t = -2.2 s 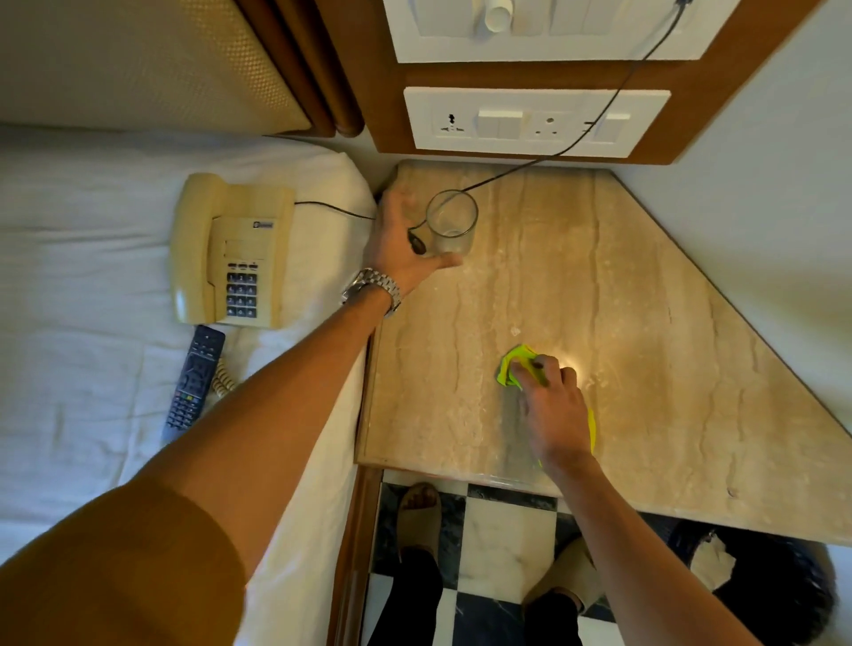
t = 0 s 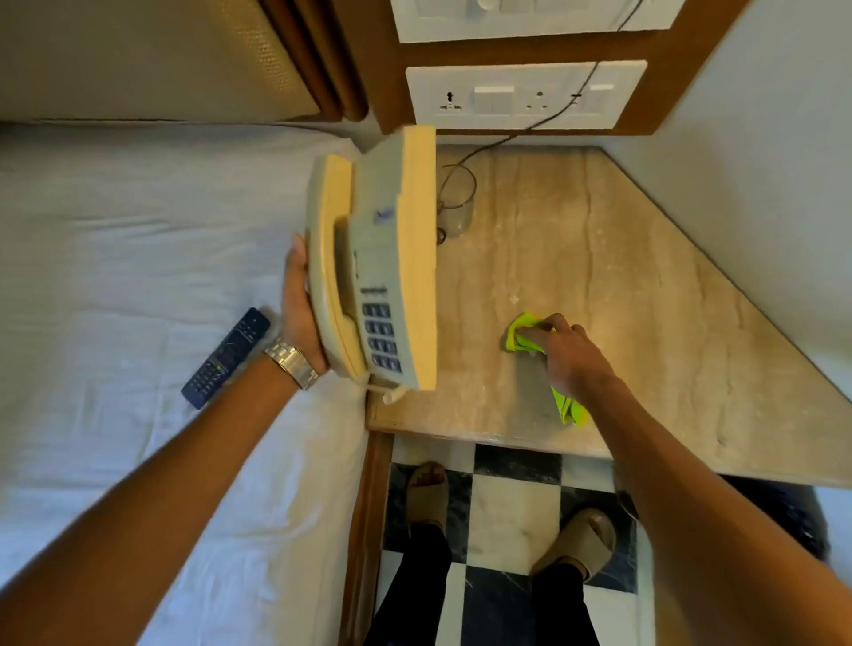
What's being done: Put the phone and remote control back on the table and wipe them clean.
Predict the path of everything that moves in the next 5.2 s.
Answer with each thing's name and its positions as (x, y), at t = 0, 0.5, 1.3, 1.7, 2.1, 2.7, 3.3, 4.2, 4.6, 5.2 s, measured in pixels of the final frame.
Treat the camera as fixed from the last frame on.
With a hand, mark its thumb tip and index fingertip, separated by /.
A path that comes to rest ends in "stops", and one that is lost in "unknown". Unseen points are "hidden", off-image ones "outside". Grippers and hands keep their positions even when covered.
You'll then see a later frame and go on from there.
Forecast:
yellow-green rag: (539, 353) (647, 354) (580, 224) (562, 241) (569, 291) (511, 188) (600, 236) (579, 325) (569, 296) (589, 341)
beige corded telephone: (377, 260) (546, 365) (546, 266) (540, 262) (549, 251) (546, 243) (545, 237) (558, 225) (550, 203) (550, 204)
black remote control: (226, 357) (226, 357) (226, 357) (226, 357) (226, 357) (226, 357) (226, 357) (226, 357) (235, 361) (483, 287)
left hand: (329, 258)/(382, 270) (508, 323)/(520, 349) (542, 272)/(495, 253) (533, 339)/(483, 276) (524, 325)/(488, 278) (519, 305)/(489, 274) (502, 317)/(485, 274) (441, 325)/(401, 298) (266, 362)/(230, 365) (508, 292)/(497, 297)
right hand: (541, 354)/(524, 331) (656, 324)/(673, 309) (572, 229)/(589, 203) (545, 250)/(560, 210) (555, 310)/(566, 273) (509, 225)/(495, 201) (604, 234)/(604, 206) (567, 345)/(542, 306) (557, 315)/(535, 272) (612, 317)/(629, 286)

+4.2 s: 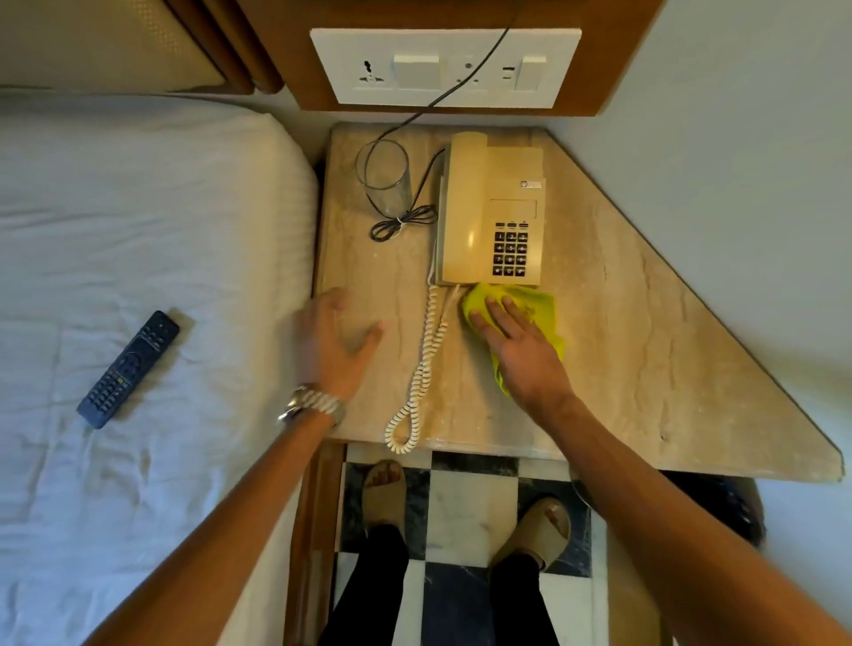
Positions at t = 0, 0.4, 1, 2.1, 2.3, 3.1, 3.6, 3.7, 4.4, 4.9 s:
yellow-green rag: (515, 320) (505, 289) (523, 338) (466, 427) (511, 448) (458, 344) (517, 360) (512, 331) (509, 328) (530, 364)
beige corded telephone: (491, 212) (487, 187) stops
black remote control: (129, 369) (132, 372) (408, 283) (452, 335) (442, 344) (436, 308) (370, 255) (373, 250) (380, 260) (380, 260)
left hand: (363, 325)/(319, 296) (166, 373)/(126, 377) (432, 288)/(425, 293) (436, 329)/(478, 340) (438, 333)/(454, 338) (391, 301)/(436, 293) (385, 268)/(365, 242) (386, 268)/(362, 230) (442, 409)/(432, 380) (436, 375)/(435, 400)
right hand: (504, 341)/(477, 300) (494, 309)/(470, 263) (544, 312)/(562, 279) (472, 423)/(455, 386) (518, 427)/(503, 390) (480, 364)/(445, 328) (530, 388)/(507, 339) (521, 367)/(500, 317) (511, 356)/(485, 323) (524, 387)/(503, 360)

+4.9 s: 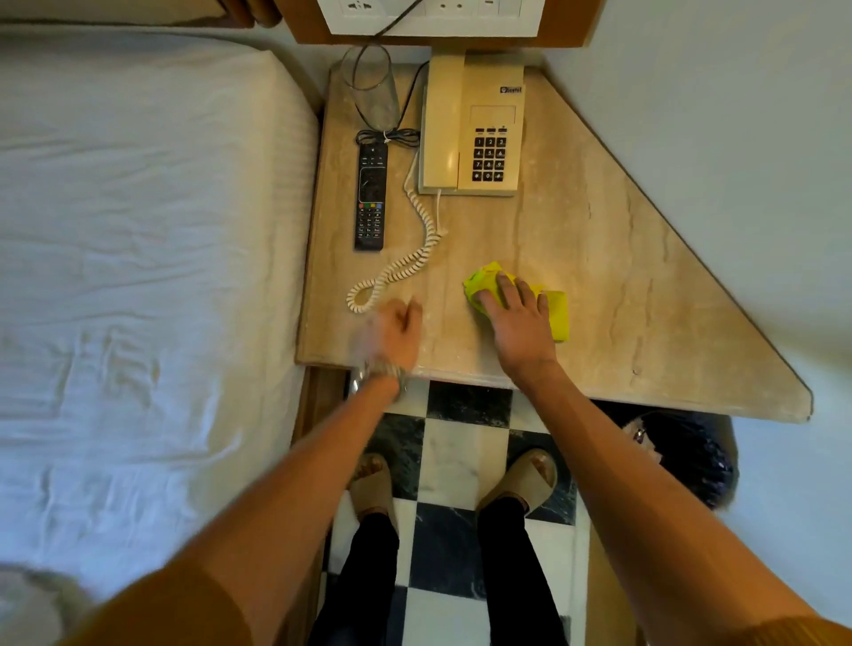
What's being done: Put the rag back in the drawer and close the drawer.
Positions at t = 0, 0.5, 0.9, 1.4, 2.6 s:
yellow-green rag: (509, 296) (506, 301) (508, 297) (493, 333) hidden
wooden drawer: hidden hidden hidden (422, 412) (428, 387)
left hand: (417, 300)/(415, 323) (408, 357)/(419, 356) (448, 382)/(443, 376) (442, 453)/(439, 446) (398, 356)/(409, 291)
right hand: (501, 317)/(484, 293) (507, 314)/(482, 279) (504, 315)/(479, 283) (505, 364)/(489, 328) (472, 397)/(452, 309)

